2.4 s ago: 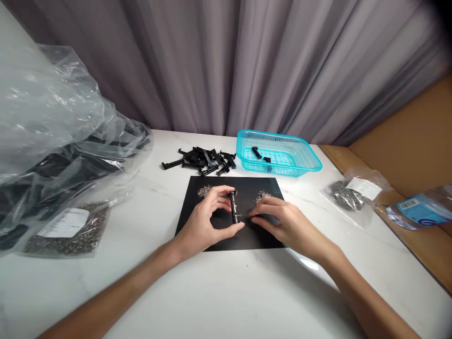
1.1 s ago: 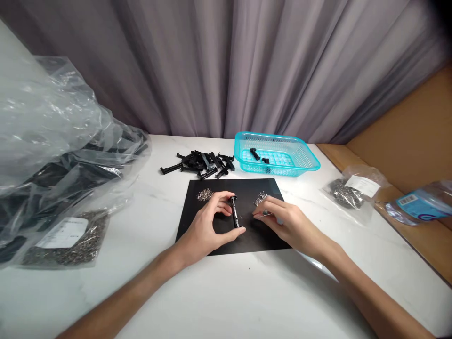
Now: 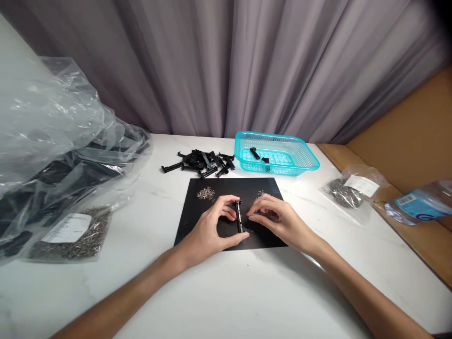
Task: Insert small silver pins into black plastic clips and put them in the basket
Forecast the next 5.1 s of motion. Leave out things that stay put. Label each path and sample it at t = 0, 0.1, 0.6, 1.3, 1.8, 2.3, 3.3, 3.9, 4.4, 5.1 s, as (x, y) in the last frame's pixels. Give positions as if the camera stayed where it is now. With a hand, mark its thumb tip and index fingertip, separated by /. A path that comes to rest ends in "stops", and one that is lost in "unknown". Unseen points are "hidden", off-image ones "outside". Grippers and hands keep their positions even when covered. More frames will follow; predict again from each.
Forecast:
black plastic clip: (239, 216) (238, 215) (235, 210) (237, 208) (238, 210) (244, 225) stops
left hand: (249, 237)/(240, 203) (247, 235)/(239, 201) (244, 229)/(235, 197) (248, 228)/(239, 192) (249, 227)/(239, 196) (253, 250)/(245, 210) (255, 249)/(244, 211) (251, 246)/(242, 216) (252, 247)/(240, 212) (254, 250)/(243, 214)
right hand: (251, 215)/(249, 218) (254, 215)/(249, 218) (254, 228)/(246, 231) (251, 217)/(242, 214) (254, 211)/(252, 212) (256, 205)/(255, 206) (246, 213)/(246, 216) (249, 219)/(243, 221) (253, 219)/(239, 210) (260, 207)/(258, 209)

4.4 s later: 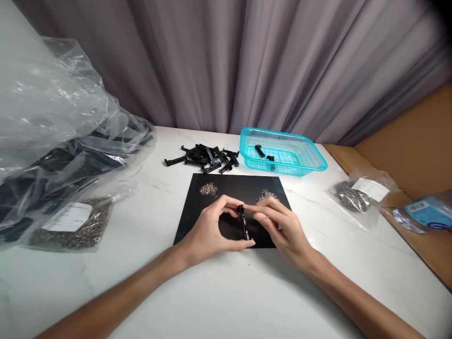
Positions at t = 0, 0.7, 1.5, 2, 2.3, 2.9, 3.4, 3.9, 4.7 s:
black plastic clip: (244, 223) (245, 226) (244, 229) (244, 231) (245, 231) (244, 231) (244, 228) (255, 190) (278, 161)
thin metal tool with pale tip: hidden (258, 207) (255, 213) (254, 215) (254, 215) (253, 215) (267, 199) hidden hidden
left hand: (254, 246)/(243, 210) (255, 249)/(245, 212) (250, 250)/(247, 216) (251, 253)/(247, 216) (251, 253)/(248, 218) (252, 254)/(249, 218) (252, 252)/(247, 213) (243, 221)/(235, 189) (201, 178)/(203, 167)
right hand: (257, 217)/(242, 208) (264, 205)/(262, 208) (258, 211)/(253, 213) (257, 214)/(251, 215) (255, 215)/(250, 217) (255, 214)/(251, 219) (268, 197)/(265, 213) (259, 194)/(254, 195) (248, 219)/(237, 212)

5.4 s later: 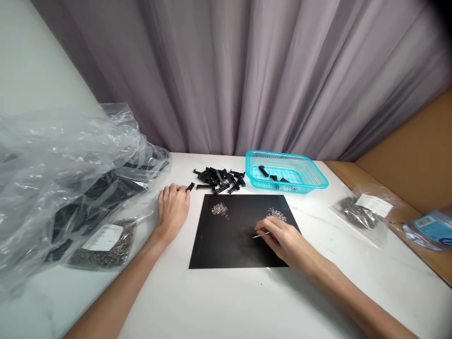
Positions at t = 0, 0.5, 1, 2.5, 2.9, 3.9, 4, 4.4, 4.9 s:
black plastic clip: (185, 190) (241, 217) (243, 226) (252, 232) (251, 231) (258, 243) stops
thin metal tool with pale tip: (261, 235) (269, 226) hidden hidden hidden hidden hidden hidden (267, 228)
left hand: (188, 191)/(189, 191) (246, 215)/(238, 216) (252, 225)/(253, 213) (258, 250)/(257, 214) (256, 249)/(255, 214) (265, 266)/(258, 226) stops

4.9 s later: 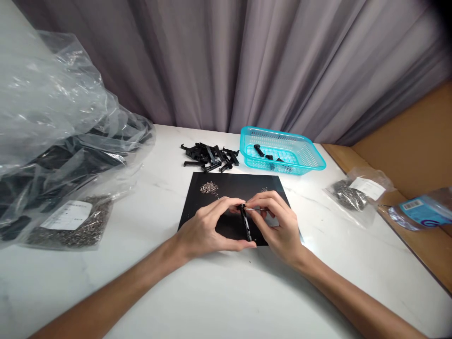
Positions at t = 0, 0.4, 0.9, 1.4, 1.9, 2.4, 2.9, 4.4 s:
black plastic clip: (246, 223) (245, 223) (245, 223) (243, 224) (241, 217) (242, 223) (242, 227) (235, 204)
thin metal tool with pale tip: (257, 209) (258, 210) (254, 216) (248, 224) (271, 201) (257, 203) (253, 210) hidden
left hand: (252, 245)/(248, 205) (253, 243)/(250, 207) (251, 240)/(247, 206) (249, 242)/(247, 212) (247, 238)/(242, 203) (246, 241)/(247, 209) (248, 246)/(246, 213) (243, 217)/(238, 194)
right hand: (253, 209)/(247, 208) (252, 211)/(247, 210) (254, 214)/(244, 211) (252, 219)/(239, 218) (272, 189)/(261, 206) (256, 201)/(252, 206) (254, 207)/(248, 211) (262, 201)/(256, 199)

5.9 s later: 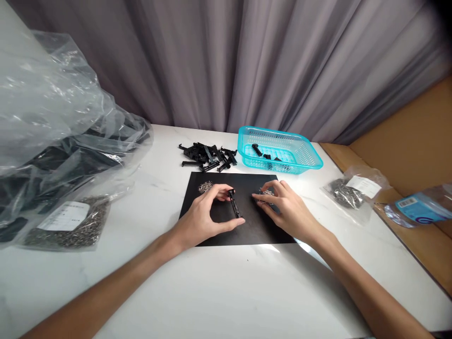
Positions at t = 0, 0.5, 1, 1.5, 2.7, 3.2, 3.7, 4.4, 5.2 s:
black plastic clip: (234, 205) (210, 175) (224, 189) (231, 197) (233, 205) (234, 208) (235, 216) (232, 209) (232, 215)
thin metal tool with pale tip: hidden hidden (250, 212) hidden hidden hidden hidden (261, 207) (249, 224)
left hand: (243, 221)/(234, 191) (219, 182)/(210, 165) (230, 199)/(221, 175) (238, 216)/(233, 184) (236, 221)/(238, 187) (232, 222)/(238, 191) (232, 225)/(243, 200) (237, 228)/(234, 193) (233, 229)/(233, 202)
right hand: (261, 202)/(252, 196) (221, 214)/(214, 197) (239, 203)/(234, 205) (240, 201)/(240, 200) (237, 217)/(236, 221) (240, 224)/(237, 228) (236, 230)/(240, 231) (254, 203)/(252, 218) (244, 222)/(239, 232)

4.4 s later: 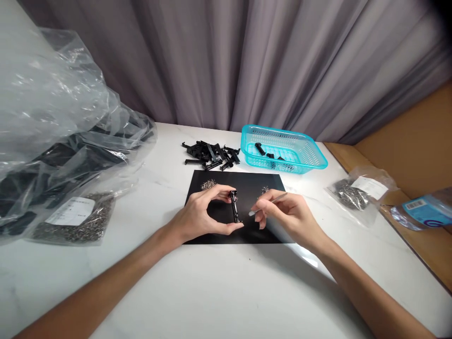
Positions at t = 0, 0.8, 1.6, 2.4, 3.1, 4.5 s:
black plastic clip: (234, 207) (234, 214) (235, 210) (286, 159) stops
black plastic clip: (194, 162) (194, 162) (194, 162) (191, 165) (210, 168) (235, 206)
thin metal tool with pale tip: (264, 205) (251, 222) (272, 189) (256, 204) (245, 213) (254, 209)
left hand: (239, 226)/(237, 192) (235, 228)/(235, 200) (238, 227)/(236, 197) (189, 171)/(193, 167) (203, 170)/(212, 171) (234, 220)/(239, 188)
right hand: (257, 202)/(255, 217) (246, 221)/(241, 230) (267, 187)/(260, 205) (296, 160)/(294, 149) (242, 203)/(237, 203) (243, 211)/(244, 215)

